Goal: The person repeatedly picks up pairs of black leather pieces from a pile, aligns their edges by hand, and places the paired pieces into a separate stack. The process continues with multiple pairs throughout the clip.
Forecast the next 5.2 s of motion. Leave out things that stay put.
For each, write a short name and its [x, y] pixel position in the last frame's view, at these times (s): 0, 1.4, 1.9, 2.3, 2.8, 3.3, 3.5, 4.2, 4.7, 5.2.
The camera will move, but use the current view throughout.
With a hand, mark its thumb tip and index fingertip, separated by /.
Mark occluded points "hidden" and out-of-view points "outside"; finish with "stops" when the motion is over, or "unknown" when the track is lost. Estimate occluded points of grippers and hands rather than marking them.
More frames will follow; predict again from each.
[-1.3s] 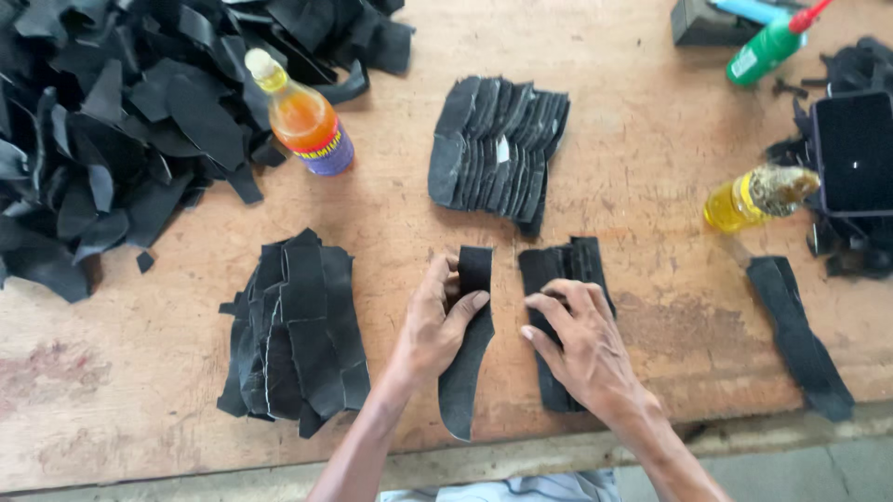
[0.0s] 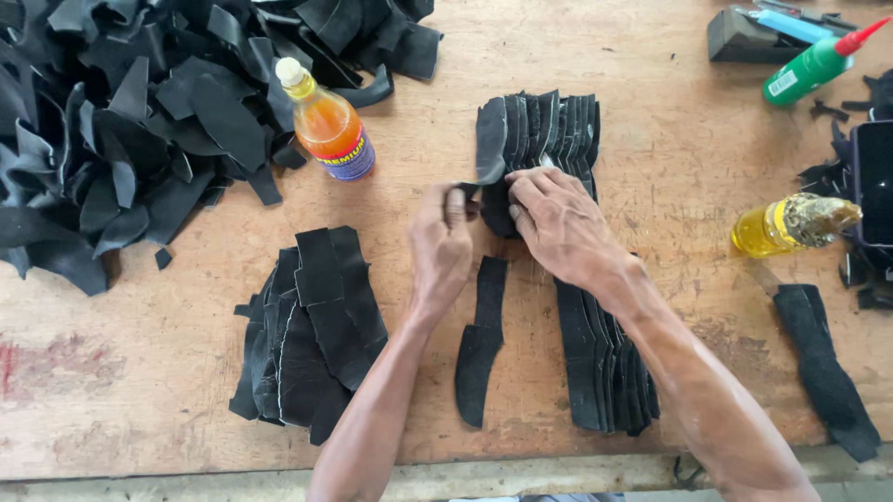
curved black leather strip with pointed tip: [481, 339] [513, 344] [529, 371] [530, 347] [516, 302] [568, 301] [599, 307] [585, 290] [566, 322] [578, 331]
black leather strip with blunt ends: [493, 174] [630, 298] [655, 309] [661, 313] [632, 328] [699, 330] [657, 313] [651, 276] [677, 291] [653, 295]
small stack of black leather strips: [606, 342] [606, 342] [606, 342] [606, 342] [606, 342] [606, 342] [604, 373] [602, 345] [616, 341] [610, 344]
left hand: [458, 186]/[466, 185] [486, 336]/[512, 328] [496, 361]/[523, 339] [508, 357]/[508, 347] [509, 311]/[514, 303] [568, 335]/[545, 290] [596, 338]/[583, 246] [573, 317]/[569, 255] [569, 300]/[588, 291] [596, 317]/[604, 308]
right hand: [514, 213]/[513, 199] [629, 307]/[628, 277] [662, 311]/[659, 282] [674, 311]/[663, 276] [638, 323]/[629, 314] [687, 307]/[692, 314] [648, 311]/[670, 303] [629, 275]/[652, 257] [672, 257]/[668, 257] [655, 260]/[641, 257]

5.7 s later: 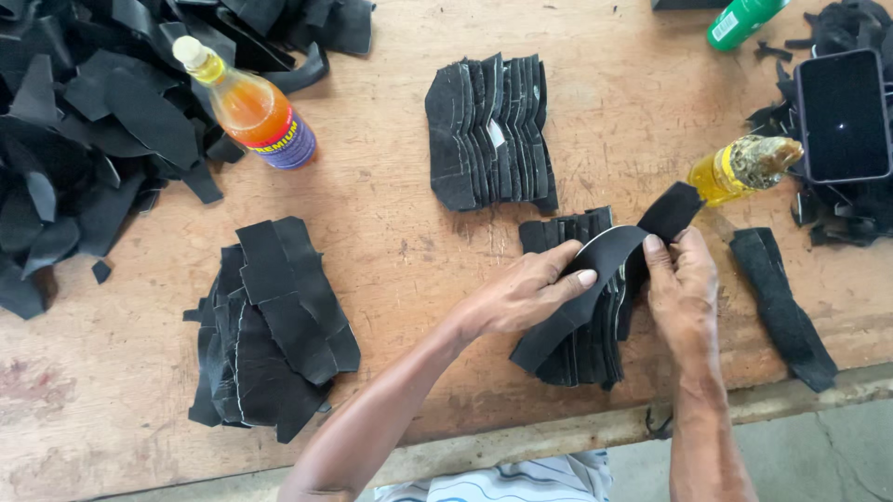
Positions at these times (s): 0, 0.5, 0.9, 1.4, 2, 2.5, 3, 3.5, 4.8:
curved black leather strip with pointed tip: [582, 293] [596, 300] [555, 280] [481, 281] [486, 280] [487, 283] [486, 286] stops
black leather strip with blunt ends: [653, 247] [735, 271] [694, 307] [555, 271] [534, 276] [531, 278] [529, 281] [526, 287] [526, 293]
left hand: [596, 272]/[588, 268] [612, 274]/[616, 282] [557, 247]/[571, 243] [481, 273]/[480, 241] [495, 285]/[483, 235] [498, 288]/[487, 239] [499, 291]/[489, 240] [499, 297]/[490, 251] [501, 303]/[489, 250]
right hand: [644, 233]/[652, 231] [716, 271]/[732, 268] [694, 279]/[691, 268] [553, 277]/[553, 250] [539, 278]/[543, 249] [533, 282]/[539, 254] [532, 284]/[537, 257] [527, 290]/[533, 261] [524, 296]/[529, 272]

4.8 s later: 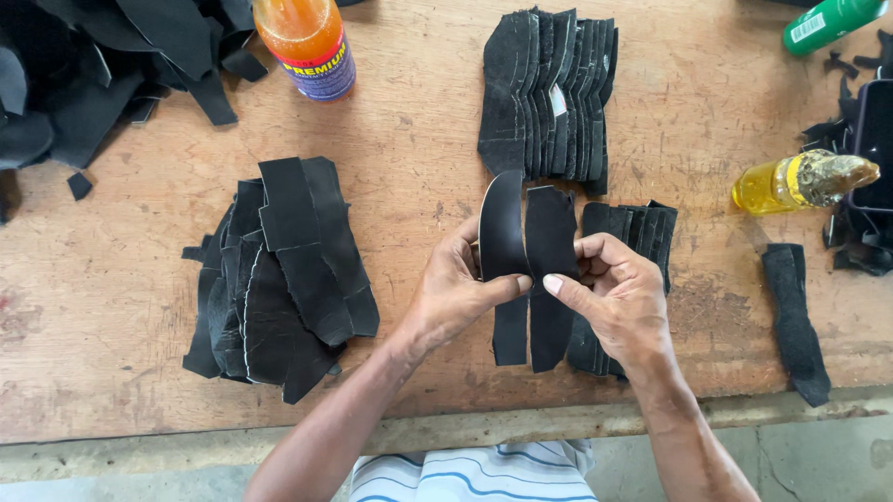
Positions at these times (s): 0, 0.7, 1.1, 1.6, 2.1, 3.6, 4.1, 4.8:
curved black leather strip with pointed tip: [507, 268] [507, 275] [510, 274] [508, 275] [523, 277] stops
black leather strip with blunt ends: [551, 276] [553, 282] [553, 287] [548, 287] [570, 289] [564, 289] [566, 289] [559, 292]
left hand: [527, 284]/[521, 225] [525, 293]/[529, 240] [527, 292]/[529, 250] [529, 292]/[534, 258] [545, 293]/[548, 255] [538, 287]/[543, 258] [543, 286]/[549, 241] [538, 279]/[546, 248]
right hand: [548, 279]/[557, 255] [547, 298]/[561, 268] [549, 294]/[560, 260] [541, 288]/[550, 273] [561, 284]/[563, 264] [562, 291]/[560, 272] [571, 289]/[560, 263] [557, 282]/[547, 264]

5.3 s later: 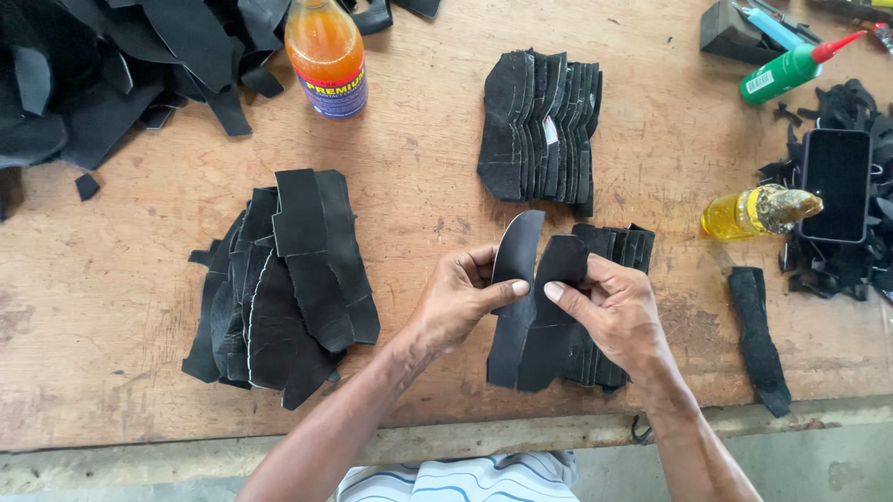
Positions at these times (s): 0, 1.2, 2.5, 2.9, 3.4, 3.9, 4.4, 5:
curved black leather strip with pointed tip: [512, 297] [509, 301] [506, 321] [513, 325] [511, 328] stops
black leather strip with blunt ends: [553, 311] [548, 314] [543, 328] [552, 334] [551, 338] stops

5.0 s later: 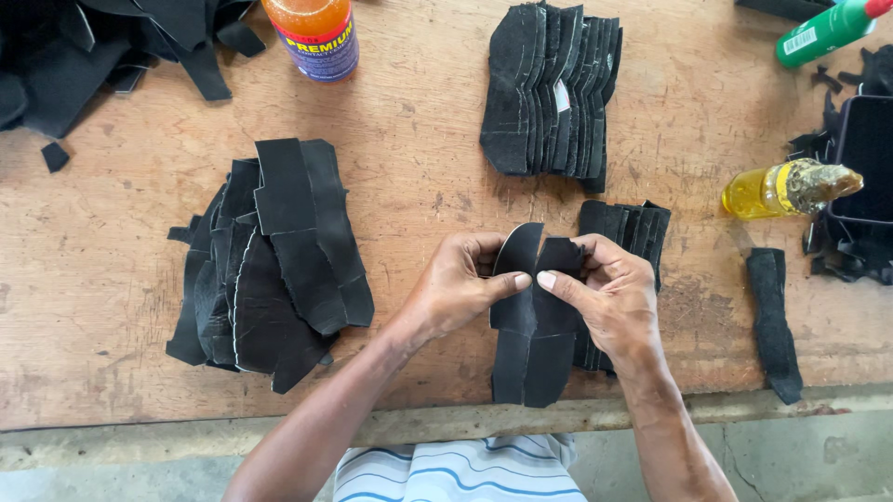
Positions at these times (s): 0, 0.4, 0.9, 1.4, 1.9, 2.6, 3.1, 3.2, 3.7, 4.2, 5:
curved black leather strip with pointed tip: [513, 314] [507, 314] [489, 310] [501, 311] [491, 324] [497, 333] [494, 330] [493, 331] [499, 338] [500, 343] [512, 355]
black leather strip with blunt ends: [553, 322] [544, 322] [526, 320] [538, 322] [526, 336] [534, 346] [532, 342] [532, 343] [536, 348] [541, 354] [557, 359]
right hand: [543, 277]/[551, 254] [539, 277]/[551, 255] [547, 275]/[545, 257] [552, 269]/[552, 255] [552, 280]/[546, 269] [558, 265]/[557, 249] [553, 267]/[553, 252] [553, 269]/[554, 251] [545, 270]/[546, 252] [545, 268]/[546, 256] [550, 263]/[546, 252]

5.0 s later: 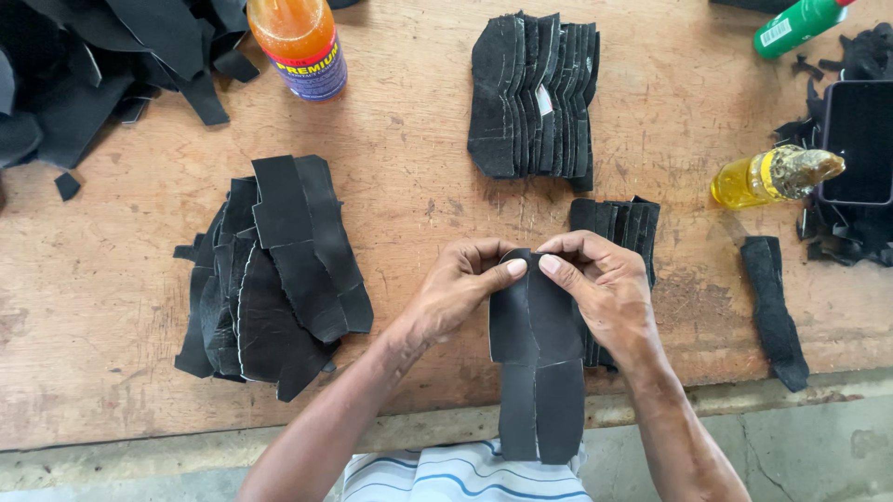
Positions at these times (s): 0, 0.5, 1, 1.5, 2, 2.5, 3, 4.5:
curved black leather strip with pointed tip: [513, 356] [523, 353] [503, 341] [510, 339] [569, 223] [558, 289] [553, 291] [553, 304]
black leather strip with blunt ends: [558, 357] [566, 351] [544, 343] [548, 341] [552, 187] [517, 284] [513, 285] [513, 298]
left hand: [523, 269]/[534, 262] [525, 268]/[535, 261] [520, 275]/[527, 263] [516, 269]/[519, 250] [491, 250]/[469, 226] [526, 278]/[526, 244] [525, 279]/[524, 246] [529, 291]/[532, 252]
right hand: [546, 263]/[541, 252] [545, 261]/[543, 250] [546, 262]/[539, 256] [533, 260]/[533, 251] [610, 279]/[600, 220] [558, 281]/[561, 260] [552, 284]/[551, 270] [547, 297]/[538, 268]

